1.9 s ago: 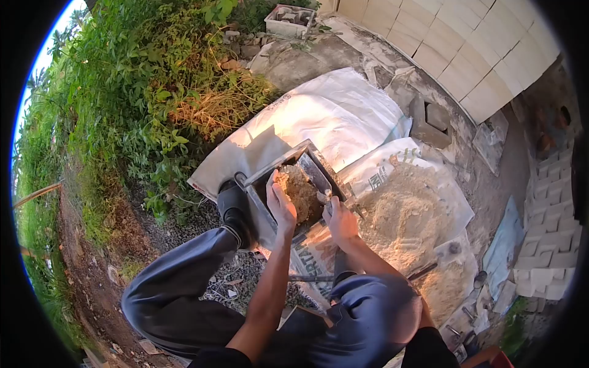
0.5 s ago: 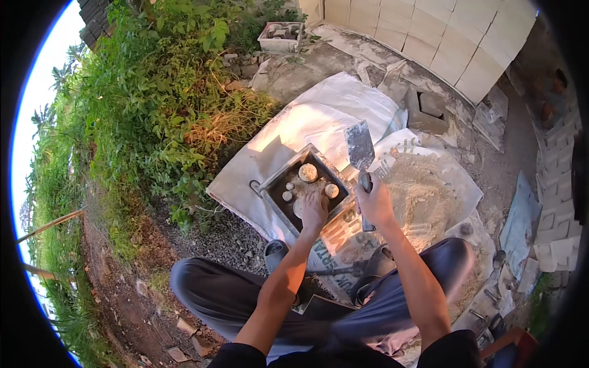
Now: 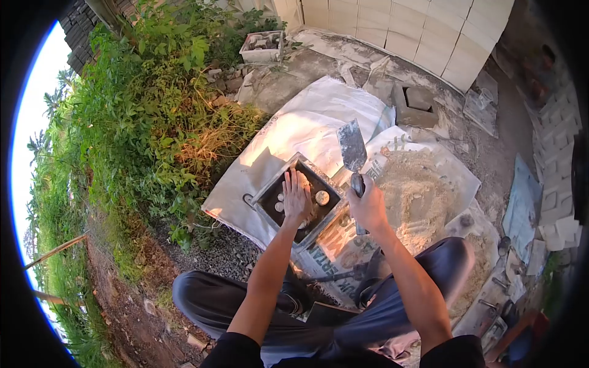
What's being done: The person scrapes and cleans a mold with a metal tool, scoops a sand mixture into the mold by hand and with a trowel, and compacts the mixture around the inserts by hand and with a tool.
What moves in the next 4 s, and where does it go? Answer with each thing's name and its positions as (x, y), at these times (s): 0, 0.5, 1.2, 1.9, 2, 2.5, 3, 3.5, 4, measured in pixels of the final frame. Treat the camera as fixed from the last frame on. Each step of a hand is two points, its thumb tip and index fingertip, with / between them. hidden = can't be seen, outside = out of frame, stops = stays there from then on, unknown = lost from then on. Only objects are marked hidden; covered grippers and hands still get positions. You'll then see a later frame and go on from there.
metal trowel: (355, 166) (361, 168) (367, 168) (373, 173) (381, 177) (444, 215) (404, 215) (406, 207) (334, 204)
left hand: (308, 186)/(297, 171) (323, 220)/(325, 202) (310, 214)/(311, 204) (286, 196)/(277, 189) (295, 190)/(286, 181) (396, 208)/(388, 193) (392, 195)/(387, 190) (391, 185)/(390, 186) (301, 190)/(313, 195)
right hand: (350, 186)/(358, 179) (354, 189)/(363, 182) (359, 190)/(365, 186) (366, 190)/(374, 186) (375, 196)/(386, 195) (435, 218)/(437, 223) (399, 221)/(401, 225) (401, 217)/(403, 222) (333, 218)/(335, 220)

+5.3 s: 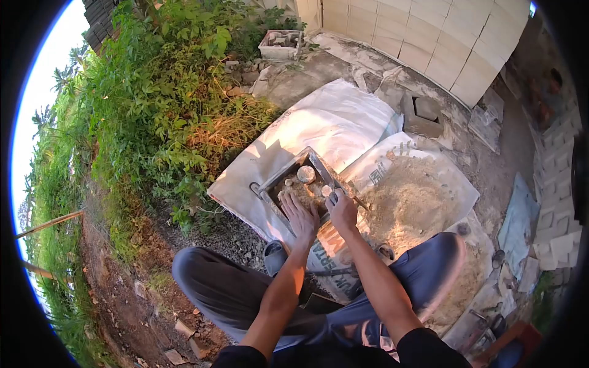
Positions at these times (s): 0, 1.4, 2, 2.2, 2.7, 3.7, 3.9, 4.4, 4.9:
metal trowel: (330, 190) (355, 175) (348, 176) (341, 180) (340, 181) (391, 186) (428, 231) (399, 233) (393, 213)
left hand: (311, 202)/(291, 193) (322, 209)/(331, 201) (297, 200)/(299, 191) (303, 199)/(302, 193) (305, 210)/(287, 205) (355, 181)/(349, 171) (399, 206)/(396, 194) (403, 204)/(400, 197) (390, 181)/(393, 175)
right hand: (328, 197)/(336, 196) (352, 192)/(359, 196) (345, 194)/(350, 196) (339, 194)/(346, 197) (340, 196)/(347, 195) (387, 199)/(391, 202) (420, 233)/(421, 239) (398, 237)/(397, 243) (390, 220)/(390, 226)

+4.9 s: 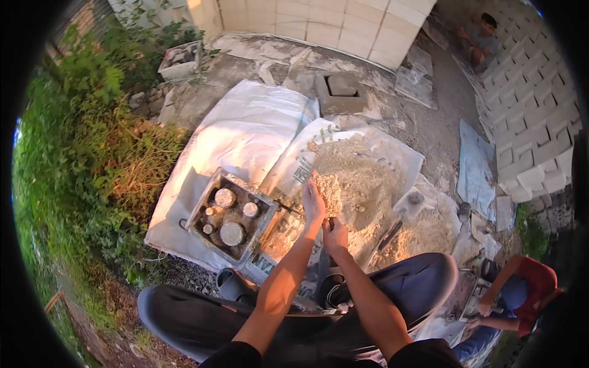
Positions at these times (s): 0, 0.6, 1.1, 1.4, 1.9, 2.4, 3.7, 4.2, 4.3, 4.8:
metal trowel: (329, 208) (235, 209) (321, 196) (315, 200) (315, 192) stops
left hand: (310, 181)/(314, 173) (203, 213)/(206, 203) (215, 208)/(202, 202) (238, 188)/(222, 180) (231, 230)/(216, 217) (238, 222)/(222, 213) (240, 207)/(242, 200) (238, 207)/(229, 205) (236, 203)/(228, 202) (252, 198)/(244, 202)
right hand: (324, 220)/(328, 225) (239, 234)/(248, 231) (316, 205)/(321, 206) (318, 200)/(322, 199) (263, 224)/(266, 214) (280, 234)/(282, 212) (287, 218)/(289, 214) (289, 213)/(290, 213) stops

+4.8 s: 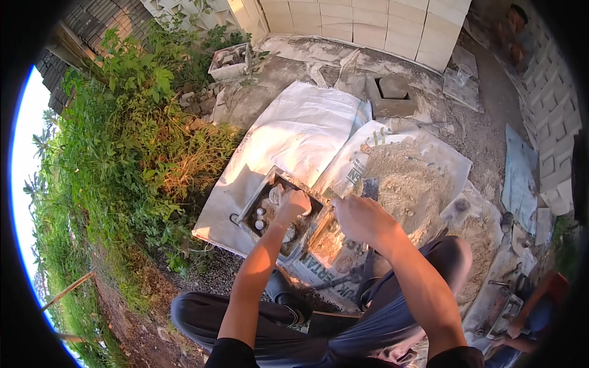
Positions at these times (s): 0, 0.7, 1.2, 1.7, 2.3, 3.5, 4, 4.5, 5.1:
left hand: (306, 197)/(297, 201) (274, 213)/(267, 207) (280, 186)/(279, 189) (298, 209)/(295, 205) (265, 228)/(261, 220) (267, 211)/(261, 208) (269, 225)/(265, 220) (268, 240)/(261, 232) (266, 229)/(260, 228)
right hand: (344, 212)/(344, 210) (324, 221)/(324, 218) (330, 216)/(330, 212) (322, 224)/(331, 219) (307, 229)/(321, 220) (302, 233)/(318, 224) (300, 235)/(314, 225) (299, 237)/(313, 230) (306, 233)/(322, 223)

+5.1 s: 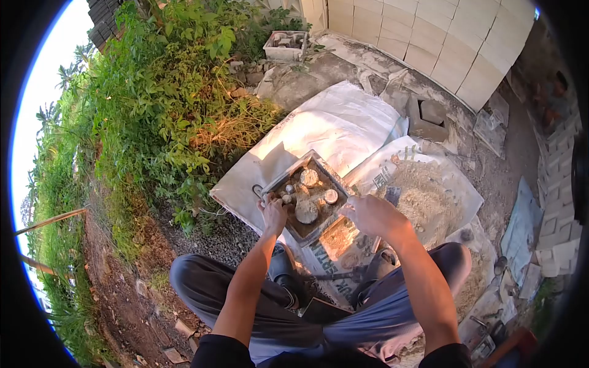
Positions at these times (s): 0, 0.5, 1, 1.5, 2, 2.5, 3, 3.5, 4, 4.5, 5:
left hand: (289, 206)/(283, 205) (292, 191)/(288, 186) (298, 196)/(293, 191) (294, 190)/(297, 181) (310, 189)/(300, 170) (314, 189)/(309, 169) (315, 186)/(312, 165) (316, 188)/(312, 168) (312, 188)/(313, 170) (326, 197)/(324, 181) (312, 193)/(299, 177)
right hand: (344, 211)/(358, 208) (345, 213)/(353, 205) (347, 214)/(355, 204) (349, 212)/(357, 202) (347, 213)/(358, 209) (348, 213)/(359, 208) (351, 214)/(362, 208) (354, 217)/(365, 212) (355, 217)/(367, 211) (355, 215)/(365, 209) (350, 215)/(360, 212)

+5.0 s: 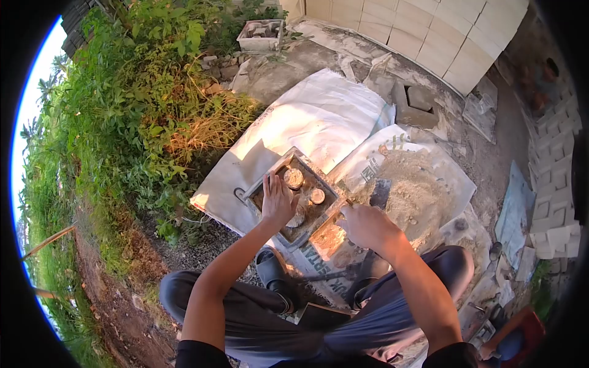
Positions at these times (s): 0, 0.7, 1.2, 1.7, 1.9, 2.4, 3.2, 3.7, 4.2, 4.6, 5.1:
flat metal tamping bar: (325, 275) (325, 275) (325, 275) (325, 275) (325, 275) (328, 263) (285, 171) (265, 230) (247, 219) (232, 214) (238, 206)
left hand: (297, 196)/(281, 179) (318, 216)/(311, 206) (330, 225)/(314, 226) (308, 248)/(296, 236) (305, 246)/(296, 235) (330, 270)/(324, 260) (234, 205)/(237, 203) (267, 226)/(265, 224) stops
right hand: (339, 222)/(350, 217) (337, 224)/(343, 222) (371, 218)/(373, 218) (337, 228)/(339, 226) (330, 263)/(330, 259) (337, 270)/(335, 269) (271, 212)/(271, 213) (273, 182)/(281, 208) (248, 192)/(255, 210) (229, 179)/(237, 200) (236, 171)/(242, 191)

